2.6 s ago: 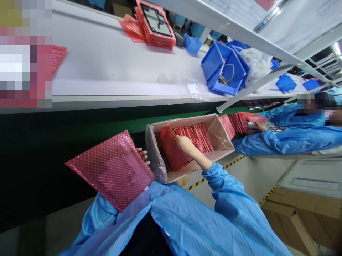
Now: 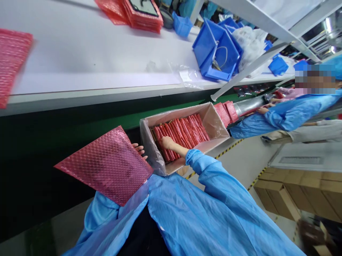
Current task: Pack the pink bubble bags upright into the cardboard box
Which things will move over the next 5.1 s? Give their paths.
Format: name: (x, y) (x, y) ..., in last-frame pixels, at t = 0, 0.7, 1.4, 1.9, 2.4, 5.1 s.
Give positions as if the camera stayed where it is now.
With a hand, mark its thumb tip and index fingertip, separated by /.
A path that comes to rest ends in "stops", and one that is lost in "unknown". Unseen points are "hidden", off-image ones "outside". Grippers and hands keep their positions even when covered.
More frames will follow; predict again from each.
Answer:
pink bubble bag: (110, 165) (112, 166) (119, 160) (181, 135) (164, 142) hidden
right hand: (162, 141)/(163, 142) (131, 159)/(138, 159) (139, 151)/(145, 152) (196, 135)/(194, 142) (163, 134)/(164, 137) (226, 115)/(224, 114)

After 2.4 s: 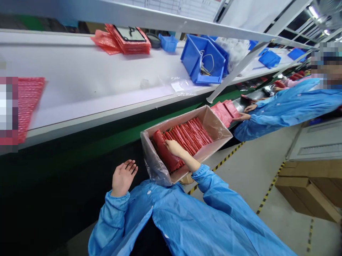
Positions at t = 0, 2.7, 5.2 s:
pink bubble bag: hidden (227, 110) (158, 150)
left hand: (124, 163)/(129, 161) (159, 142)/(149, 145) (96, 177)/(105, 171)
right hand: (164, 144)/(165, 146) (225, 115)/(223, 114) (156, 139)/(155, 140)

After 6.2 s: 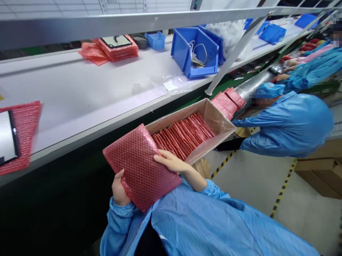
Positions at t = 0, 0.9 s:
pink bubble bag: (141, 166) (164, 149)
left hand: (123, 169)/(132, 159) (157, 165)/(155, 156)
right hand: (156, 154)/(151, 158) (160, 140)/(164, 142)

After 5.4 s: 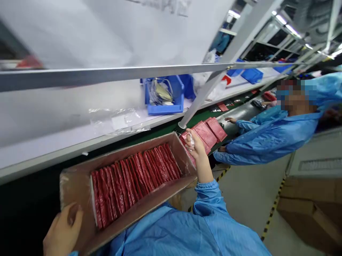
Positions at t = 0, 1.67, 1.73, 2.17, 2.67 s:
small white labels: (189, 141) hidden hidden hidden (168, 166)

